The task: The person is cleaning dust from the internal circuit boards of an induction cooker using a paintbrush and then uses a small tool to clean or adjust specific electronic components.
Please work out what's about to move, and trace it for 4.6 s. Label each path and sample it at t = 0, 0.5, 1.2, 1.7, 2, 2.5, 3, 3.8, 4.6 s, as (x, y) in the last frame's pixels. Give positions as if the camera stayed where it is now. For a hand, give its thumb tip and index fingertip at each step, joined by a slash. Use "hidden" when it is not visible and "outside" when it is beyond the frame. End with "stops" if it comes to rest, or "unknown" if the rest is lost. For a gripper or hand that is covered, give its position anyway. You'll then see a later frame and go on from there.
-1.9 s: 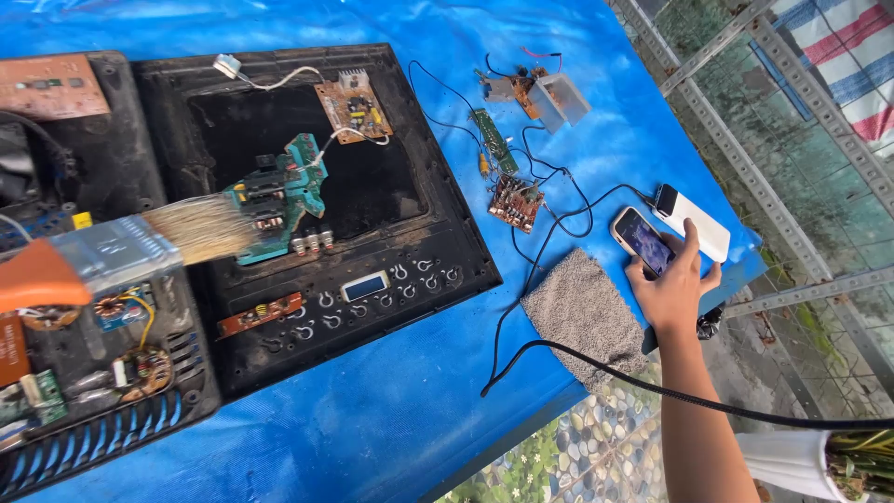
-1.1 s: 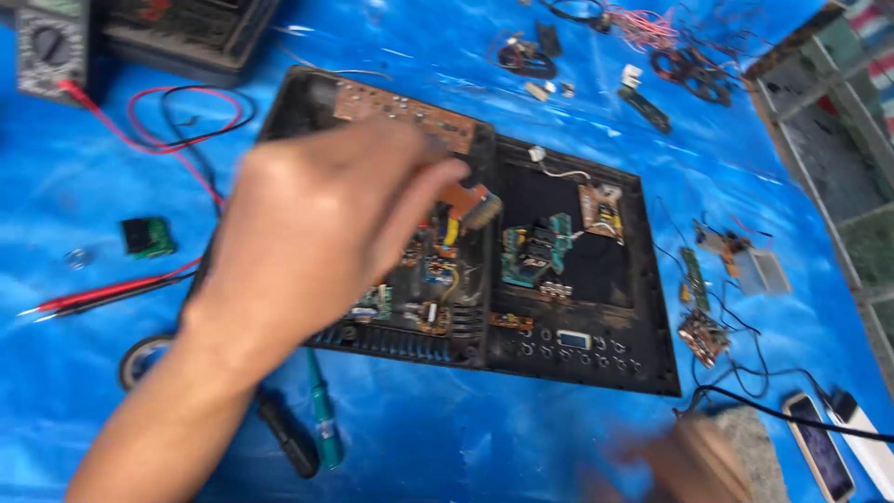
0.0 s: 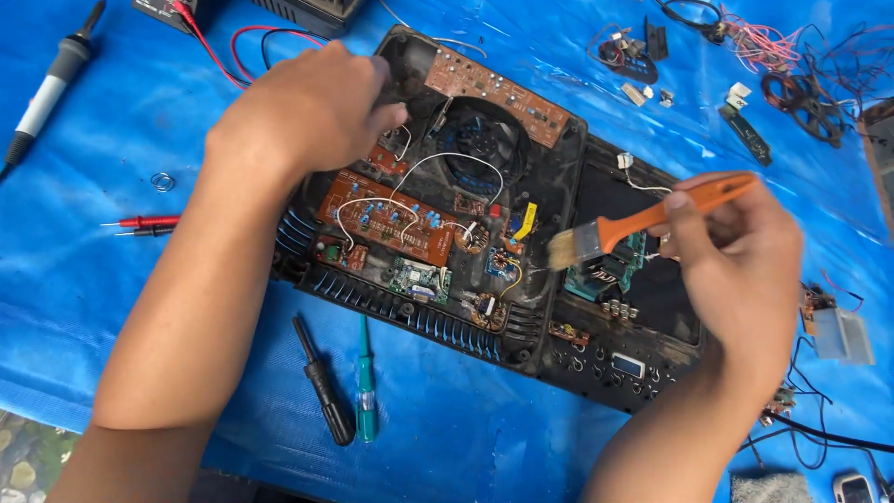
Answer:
orange-handled paintbrush: (643, 222) (649, 225) (651, 168) (623, 184) (652, 176) (645, 175) (644, 190) (646, 173) (664, 176)
left hand: (405, 117)/(369, 105) (399, 130)/(360, 122) (400, 132)/(359, 118) (410, 136)/(382, 123) unknown
right hand: (675, 201)/(679, 198) (666, 207)/(662, 209) (675, 168)/(675, 170) (673, 147)/(665, 158) (677, 158)/(662, 171) (682, 154)/(668, 157) (683, 152)/(666, 165) (682, 153)/(664, 165) (671, 170)/(664, 170)

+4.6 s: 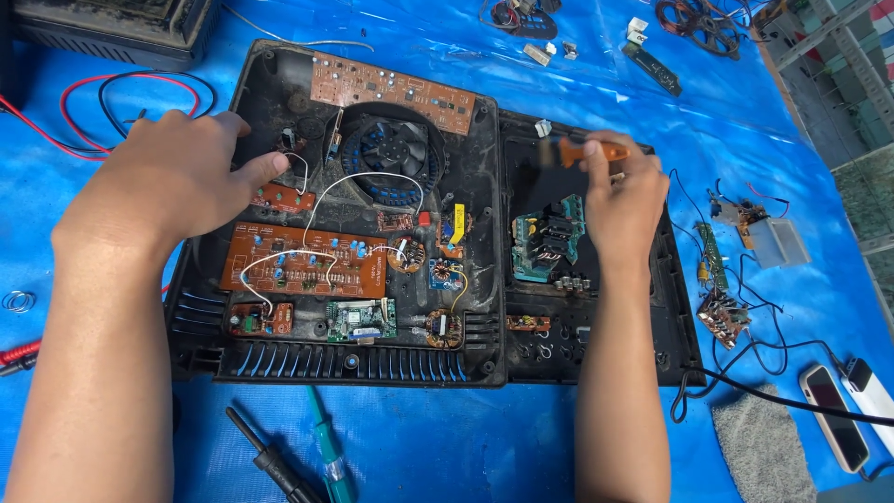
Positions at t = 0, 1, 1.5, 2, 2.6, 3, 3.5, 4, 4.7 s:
orange-handled paintbrush: (583, 151) (569, 158) (594, 158) (628, 163) (605, 166) (590, 174) (571, 163) (585, 153) (597, 156)
right hand: (588, 144)/(581, 143) (587, 146)/(579, 141) (613, 142)/(607, 148) (651, 147)/(641, 156) (625, 148)/(618, 163) (621, 151)/(615, 159) (595, 150)/(590, 153) (600, 145)/(593, 147) (627, 140)/(618, 144)

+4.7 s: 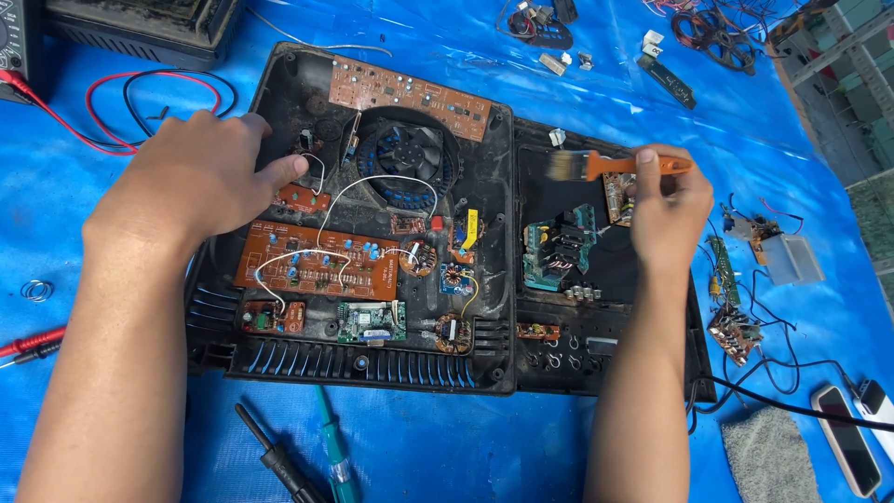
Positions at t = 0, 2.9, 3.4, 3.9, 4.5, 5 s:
right hand: (646, 152)/(636, 156) (624, 159)/(614, 162) (629, 157)/(618, 166) stops

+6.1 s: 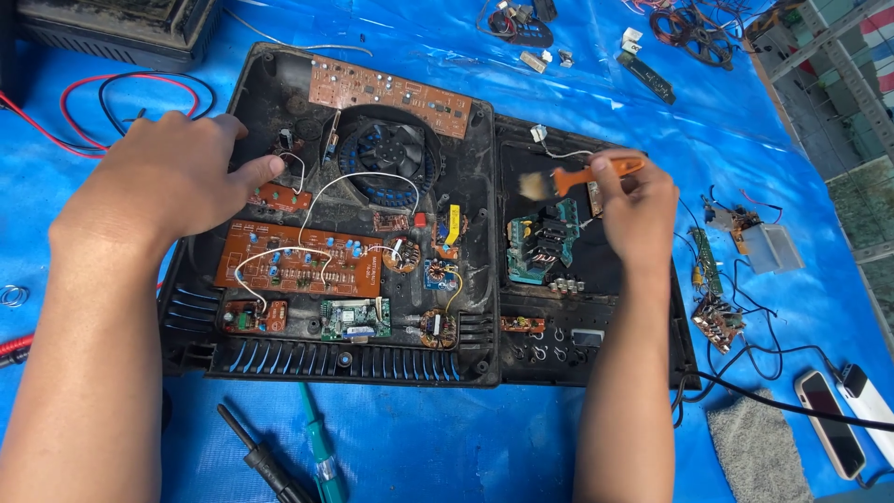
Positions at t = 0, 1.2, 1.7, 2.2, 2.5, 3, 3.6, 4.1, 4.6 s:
orange-handled paintbrush: (578, 176) (607, 160) (566, 158) (571, 162) (573, 153) (561, 164) (571, 153) (559, 167) (550, 160)
right hand: (603, 157)/(596, 155) (611, 152)/(606, 151) (585, 156)/(584, 152) (581, 159)/(579, 154) (590, 153)/(585, 150) (578, 159)/(572, 155) (581, 153)/(577, 147) (576, 160)/(570, 156) (566, 156)/(559, 150)

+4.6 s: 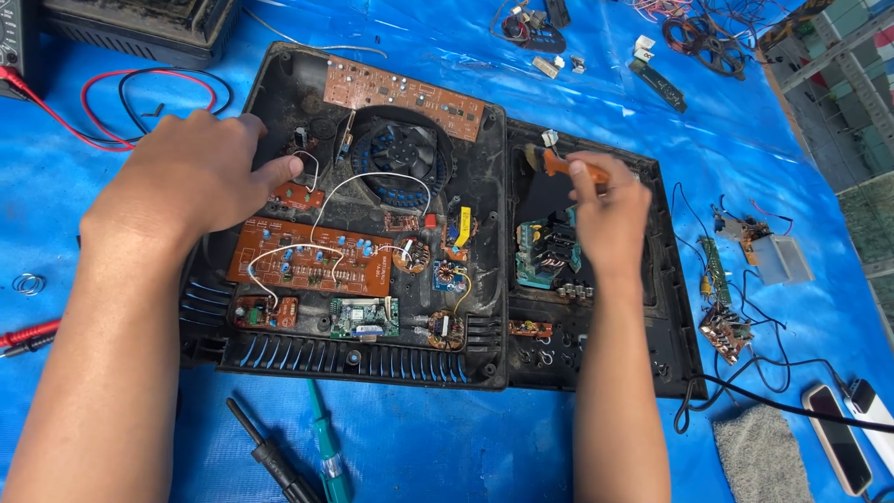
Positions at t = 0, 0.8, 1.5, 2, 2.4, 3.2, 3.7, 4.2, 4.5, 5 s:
orange-handled paintbrush: (564, 166) (583, 167) (562, 172) (584, 170) (591, 169) (589, 175) (585, 172) (617, 169) (602, 170) (582, 150)
left hand: (296, 163)/(246, 158) (296, 165)/(246, 158) (299, 165)/(248, 157) (291, 160)/(252, 140) (297, 160)/(247, 155) (292, 161)/(246, 155) (298, 166)/(255, 153) stops
right hand: (581, 163)/(574, 156) (602, 152)/(594, 155) (575, 161)/(571, 161) (599, 157)/(591, 155) (603, 154)/(599, 158) (602, 157)/(596, 166) (605, 160)/(603, 161) (642, 144)/(637, 155) (619, 151)/(618, 159) (617, 138)/(612, 139)

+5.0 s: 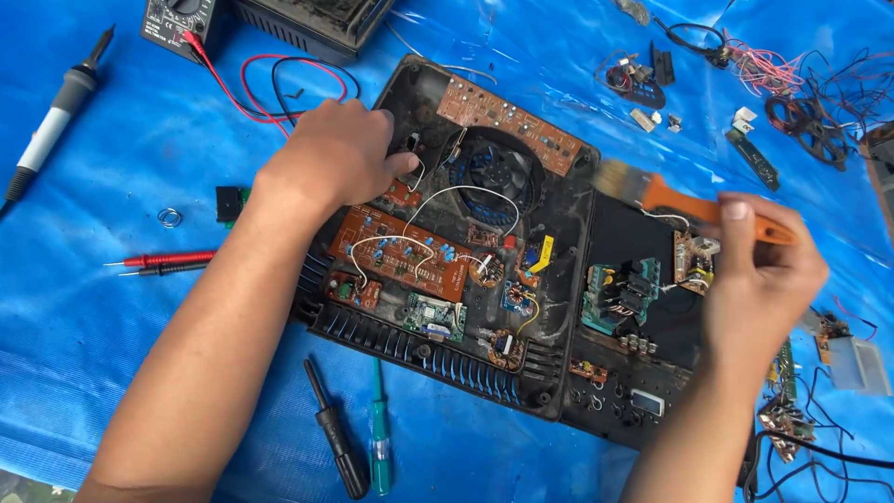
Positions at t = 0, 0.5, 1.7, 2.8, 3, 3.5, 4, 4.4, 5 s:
orange-handled paintbrush: (687, 207) (557, 189) (595, 167) stops
left hand: (416, 162)/(373, 152) (415, 168)/(382, 140) (416, 175)/(384, 140) stops
right hand: (729, 203)/(721, 202) (586, 199)/(577, 187) (633, 138)/(605, 152) stops

